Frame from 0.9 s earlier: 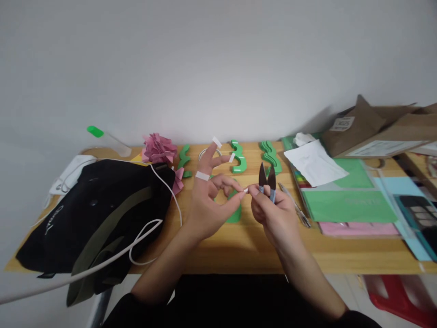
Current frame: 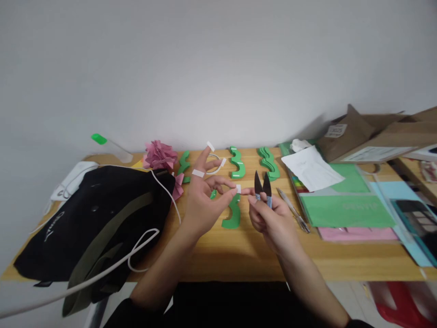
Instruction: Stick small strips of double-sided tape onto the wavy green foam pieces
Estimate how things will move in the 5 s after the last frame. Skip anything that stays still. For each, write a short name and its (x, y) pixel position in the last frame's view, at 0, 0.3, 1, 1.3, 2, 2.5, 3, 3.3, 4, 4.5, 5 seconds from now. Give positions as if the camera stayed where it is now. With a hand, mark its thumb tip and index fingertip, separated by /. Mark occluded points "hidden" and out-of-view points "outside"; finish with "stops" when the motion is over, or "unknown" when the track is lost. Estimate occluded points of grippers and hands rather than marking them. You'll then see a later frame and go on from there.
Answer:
thread snips with blue handles: (263, 192) (263, 193) (256, 192) (254, 195) (248, 195) (248, 193) (248, 190) (247, 190) stops
small white tape strip: (238, 189) (238, 189) (239, 194) (235, 176) (235, 175) (237, 175) (238, 176) (238, 176) (236, 175) stops
left hand: (236, 189)/(214, 146) (236, 189)/(215, 146) (238, 193)/(222, 149) (234, 180)/(205, 140) (234, 178)/(207, 145) (236, 178)/(213, 149) (237, 179)/(211, 148) (236, 177)/(209, 146) (234, 177)/(207, 147) (234, 178)/(208, 148) (233, 180)/(206, 146)
right hand: (248, 195)/(241, 194) (248, 195)/(240, 194) (245, 195)/(240, 191) (259, 185)/(238, 191) (251, 190)/(239, 203) (250, 190)/(238, 201) (250, 190)/(240, 201) (249, 189)/(239, 201) (247, 187)/(238, 201) (246, 187)/(239, 203) (245, 188)/(240, 206)

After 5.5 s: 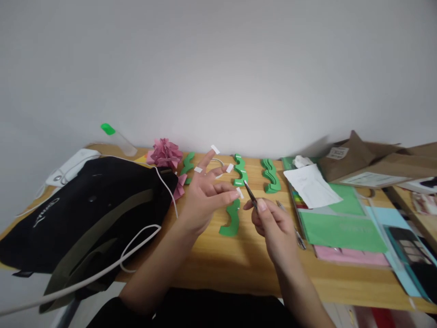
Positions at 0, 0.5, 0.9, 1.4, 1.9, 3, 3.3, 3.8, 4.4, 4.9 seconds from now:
thread snips with blue handles: (253, 200) (251, 220) (251, 227) (259, 233) (254, 226) (251, 227) (255, 227) (250, 223) (247, 224) (245, 223)
small white tape strip: (240, 193) (238, 205) (239, 216) (234, 225) (235, 228) hidden hidden hidden hidden hidden
left hand: (240, 194)/(214, 147) (239, 203)/(219, 155) (242, 215)/(238, 164) (235, 222)/(226, 175) (217, 226)/(204, 198) (237, 275)/(246, 263) (234, 268)/(241, 257) (232, 268)/(240, 258) (229, 265)/(238, 257) (228, 265)/(237, 257)
right hand: (256, 202)/(244, 214) (245, 220)/(242, 226) (245, 228)/(248, 237) (241, 237)/(241, 235) (240, 227)/(241, 233) (245, 228)/(248, 218) (246, 225)/(249, 222) (238, 226)/(239, 233) stops

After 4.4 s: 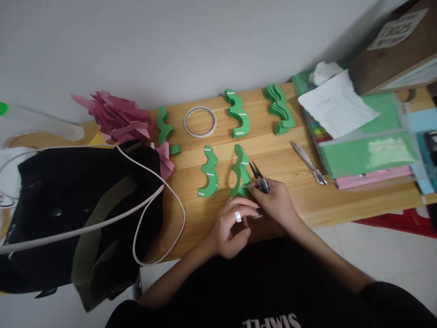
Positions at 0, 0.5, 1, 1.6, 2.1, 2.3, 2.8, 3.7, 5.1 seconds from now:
thread snips with blue handles: (260, 179) (257, 179) (258, 175) (259, 201) (269, 201) (263, 203) (261, 204) (287, 192) (320, 175)
wavy green foam piece: (241, 171) (240, 171) (241, 171) (241, 171) (245, 172) (244, 172) (243, 172) (245, 172) (248, 164)
left hand: (251, 231)/(260, 219) (251, 230)/(259, 220) (251, 229)/(257, 218) (249, 231)/(256, 219) (247, 232)/(259, 220) (247, 233)/(258, 225) (245, 229)/(253, 231) (246, 229)/(255, 228) (241, 190)/(259, 176)
right hand: (249, 186)/(251, 193) (249, 185)/(252, 194) (247, 184)/(257, 193) (260, 201)/(246, 189) (267, 197)/(250, 189) (262, 201)/(246, 190) (260, 201)/(244, 190) (277, 195)/(267, 194) (299, 177)/(299, 181)

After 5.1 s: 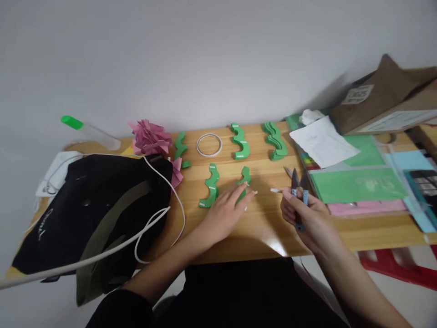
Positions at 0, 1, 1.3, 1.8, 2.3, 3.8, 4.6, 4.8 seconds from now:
thread snips with blue handles: (299, 192) (274, 174) (271, 186) (269, 185) (286, 176) (273, 187) (263, 184) (263, 184)
wavy green foam piece: (244, 180) (242, 187) (246, 190) stops
small white tape strip: (274, 190) (257, 175) (251, 193) (250, 188) (258, 178) (257, 165) stops
left hand: (237, 203)/(254, 193) (242, 199)/(243, 183) (245, 194)/(233, 165) (253, 189)/(230, 150) (259, 185)/(233, 146) (245, 172)/(213, 127) (251, 173)/(213, 124) (253, 173)/(206, 119)
right hand: (282, 192)/(285, 198) (263, 175)/(264, 180) (261, 189)/(261, 195) (258, 189)/(250, 191) (259, 180)/(257, 179) (280, 181)/(252, 194) (268, 184)/(254, 201) (269, 183)/(256, 202)

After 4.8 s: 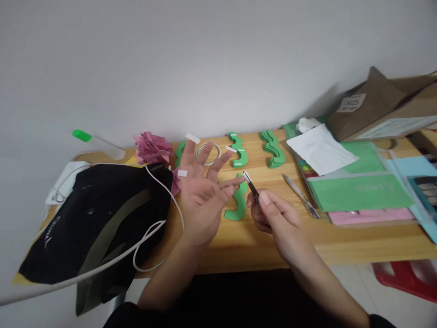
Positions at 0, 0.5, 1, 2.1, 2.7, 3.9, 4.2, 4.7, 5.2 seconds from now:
thread snips with blue handles: (255, 193) (257, 191) (262, 190) (268, 198) (263, 190) (261, 185) stops
small white tape strip: (246, 177) (246, 176) (251, 176) (255, 178) (253, 177) (249, 174) (250, 175) stops
left hand: (241, 184)/(197, 135) (240, 187)/(201, 139) (248, 191)/(209, 131) (255, 177)/(215, 128) (256, 176)/(213, 127) (257, 172)/(213, 130) (252, 174)/(213, 132) (258, 171)/(211, 127) (250, 176)/(218, 131)
right hand: (260, 192)/(249, 211) (259, 192)/(250, 210) (266, 194)/(257, 209) (275, 194)/(257, 205) (266, 191)/(252, 202) (263, 191)/(257, 206) (263, 190)/(256, 205) (263, 191)/(257, 204) (264, 192)/(263, 207)

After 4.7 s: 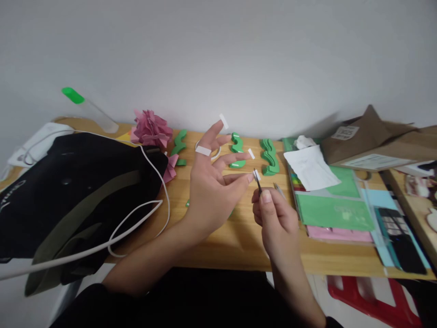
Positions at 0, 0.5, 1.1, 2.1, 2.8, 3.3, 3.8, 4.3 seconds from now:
thread snips with blue handles: (259, 188) (261, 188) (264, 190) (258, 209) (257, 210) (256, 217) (258, 201) (265, 199)
small white tape strip: (256, 175) (257, 177) (252, 184) (243, 195) hidden hidden hidden (248, 201)
left hand: (264, 173)/(228, 120) (254, 176)/(233, 125) (252, 182)/(235, 127) (238, 195)/(254, 169) (244, 199)/(249, 163) (238, 194)/(238, 162) (231, 206)/(229, 179) (226, 233)/(230, 219)
right hand: (261, 193)/(251, 205) (262, 195)/(256, 209) (267, 198)/(261, 214) (253, 215)/(264, 214) (253, 216)/(266, 217) (248, 223)/(260, 217) (241, 200)/(242, 204) (251, 199)/(253, 206)

